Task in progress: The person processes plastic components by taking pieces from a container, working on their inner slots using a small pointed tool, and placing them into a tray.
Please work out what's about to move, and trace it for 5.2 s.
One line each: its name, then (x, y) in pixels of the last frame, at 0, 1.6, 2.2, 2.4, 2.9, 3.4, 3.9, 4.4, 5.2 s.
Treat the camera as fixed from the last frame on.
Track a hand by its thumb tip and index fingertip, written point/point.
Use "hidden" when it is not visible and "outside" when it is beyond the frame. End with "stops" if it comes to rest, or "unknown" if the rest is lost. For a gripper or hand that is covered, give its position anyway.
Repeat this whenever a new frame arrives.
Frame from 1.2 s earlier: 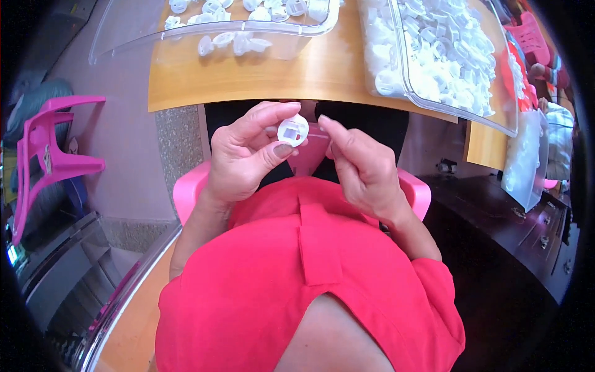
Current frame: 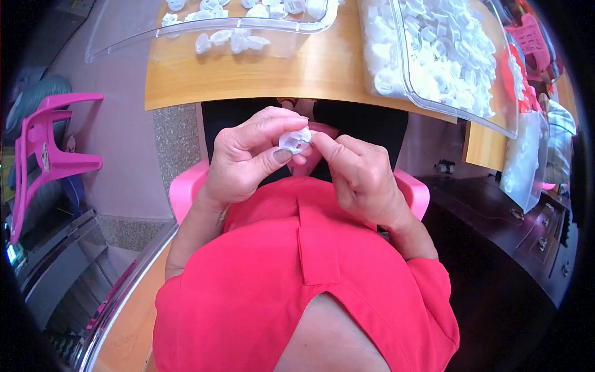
round white plastic component: (295, 141) (298, 138) (295, 137) (298, 139) (298, 143) (298, 139) (297, 126) (299, 126) (310, 131)
left hand: (292, 152)/(304, 124) (288, 137)/(301, 115) (282, 135)/(298, 115) (282, 133)/(300, 114) (285, 141)/(302, 121) (288, 141)/(301, 117) (289, 139)/(295, 103) (293, 135)/(298, 105) (312, 140)/(316, 121)
right hand: (332, 164)/(313, 134) (332, 161)/(321, 127) (331, 163)/(322, 128) (335, 164)/(327, 128) (334, 164)/(331, 134) (331, 161)/(325, 131) (334, 164)/(322, 127) (325, 162)/(319, 126) (332, 153)/(340, 143)

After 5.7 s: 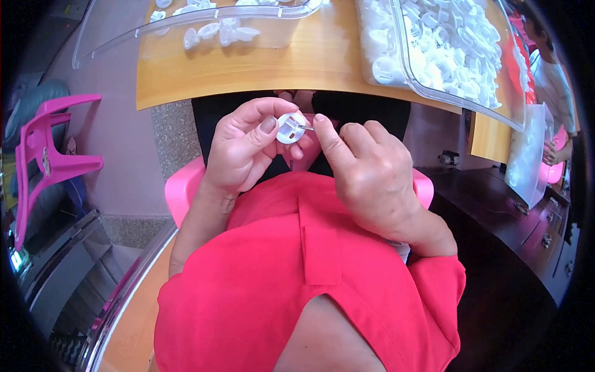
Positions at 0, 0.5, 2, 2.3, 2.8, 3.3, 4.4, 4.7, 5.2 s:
small pointed metal tool: (309, 128) (306, 131) (308, 154) (307, 158) (308, 155) (311, 158) (332, 143) (316, 149) (319, 141)
round white plastic component: (290, 127) (293, 130) (300, 150) (300, 155) (298, 149) (304, 155) outside hidden hidden
left hand: (271, 118)/(293, 104) (270, 121)/(296, 109) (291, 133)/(310, 134) (294, 139)/(311, 139) (285, 125)/(312, 133) (295, 138)/(315, 140) outside outside (397, 26)/(391, 26)
right hand: (343, 153)/(325, 119) (326, 154)/(328, 126) (333, 177)/(327, 150) (337, 176)/(329, 150) (336, 174)/(327, 145) (340, 178)/(333, 152) (353, 166)/(349, 141) (332, 164)/(333, 154) (333, 158)/(333, 150)

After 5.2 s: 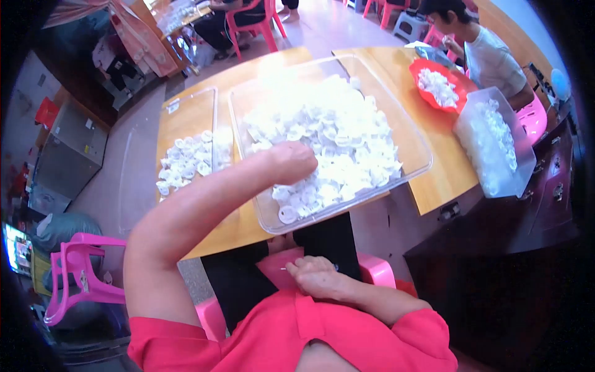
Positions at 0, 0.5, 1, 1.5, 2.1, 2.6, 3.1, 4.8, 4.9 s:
small pointed metal tool: (284, 269) (286, 265) (271, 255) (249, 264) (250, 251) (251, 271) (256, 276) (258, 266) (257, 265)
left hand: (299, 169)/(298, 170) (284, 149)/(291, 144) (243, 270)/(244, 263) (254, 270)/(256, 262) (235, 274)/(238, 253) (230, 272)/(241, 257) (234, 280)/(236, 259) (236, 266)/(243, 255) (236, 266)/(244, 255)
right hand: (297, 277)/(297, 272) (300, 277)/(295, 267) (284, 267)/(274, 257) (262, 272)/(250, 261) (265, 262)/(250, 250) (276, 278)/(249, 265) (281, 281)/(254, 270) (273, 277)/(262, 261) (271, 278)/(261, 260)

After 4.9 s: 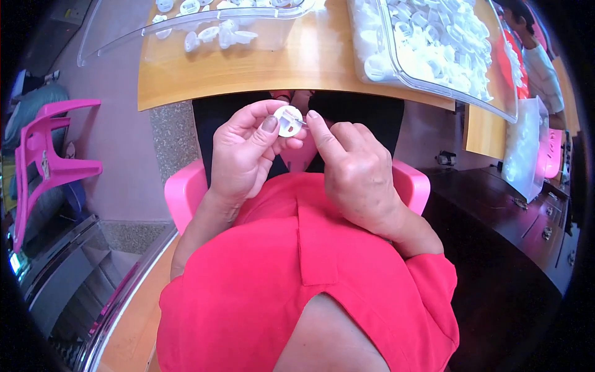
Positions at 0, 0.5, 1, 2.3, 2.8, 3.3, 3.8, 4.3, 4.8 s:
round white plastic component: (288, 121) (290, 124) (292, 130) (294, 133) (292, 120) (292, 116) (293, 121) (297, 124) (292, 123)
left hand: (270, 118)/(284, 104) (276, 125)/(287, 108) (282, 131)/(291, 115) (285, 137)/(290, 117) (281, 121)/(291, 98) (285, 127)/(288, 98) (292, 131)/(293, 106) (298, 133)/(301, 113) (282, 126)/(290, 104)
right hand: (320, 149)/(316, 117) (322, 152)/(314, 117) (318, 149)/(318, 122) (323, 159)/(321, 127) (323, 149)/(319, 121) (323, 155)/(314, 124) (319, 154)/(316, 126) (323, 146)/(324, 129) (339, 149)/(321, 114)

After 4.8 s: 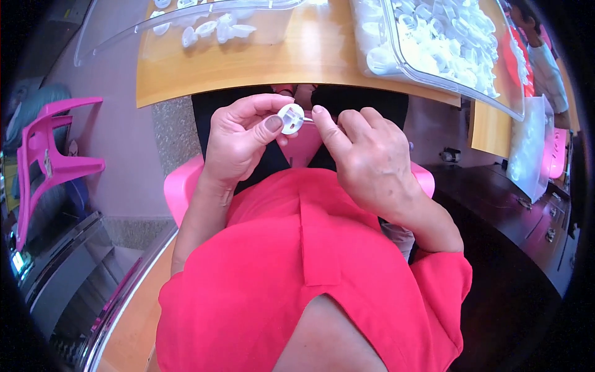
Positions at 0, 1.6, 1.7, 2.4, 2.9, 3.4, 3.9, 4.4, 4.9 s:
small pointed metal tool: (310, 120) (308, 137) (310, 138) (306, 128) (336, 121) (323, 138) (322, 136) (339, 132) (317, 108)
round white plastic component: (290, 118) (290, 133) (289, 132) (293, 127) (196, 41) hidden hidden hidden hidden
round white plastic component: hidden hidden hidden hidden hidden hidden hidden (323, 114) (308, 136)
left hand: (280, 120)/(288, 99) (271, 116)/(296, 111) (270, 117)/(295, 111) (278, 122)/(297, 108) (188, 50)/(188, 19) outside outside (305, 87)/(332, 94) (291, 119)/(306, 116)
right hand: (340, 145)/(320, 108) (344, 160)/(327, 125) (344, 161)/(327, 127) (326, 152)/(326, 121) (357, 148)/(354, 119) (339, 155)/(337, 146) (338, 154)/(336, 146) (353, 141)/(343, 120) (327, 127)/(318, 107)

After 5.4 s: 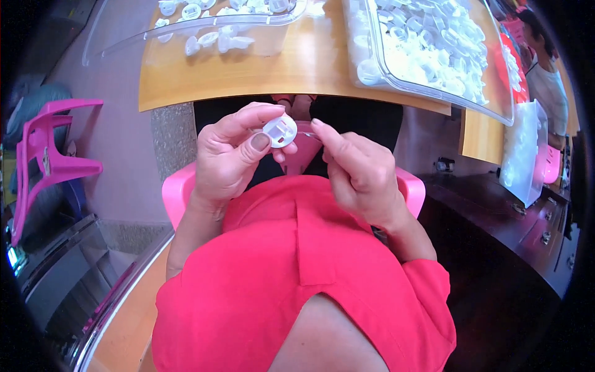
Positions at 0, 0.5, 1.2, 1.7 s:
small pointed metal tool: (311, 135) (300, 142) (303, 136) (304, 131)
left hand: (268, 138)/(281, 105) (273, 146)/(287, 118) (276, 144)/(289, 119) (275, 133)/(284, 107)
right hand: (332, 159)/(317, 124) (324, 165)/(307, 132) (319, 161)/(306, 128) (322, 155)/(314, 123)

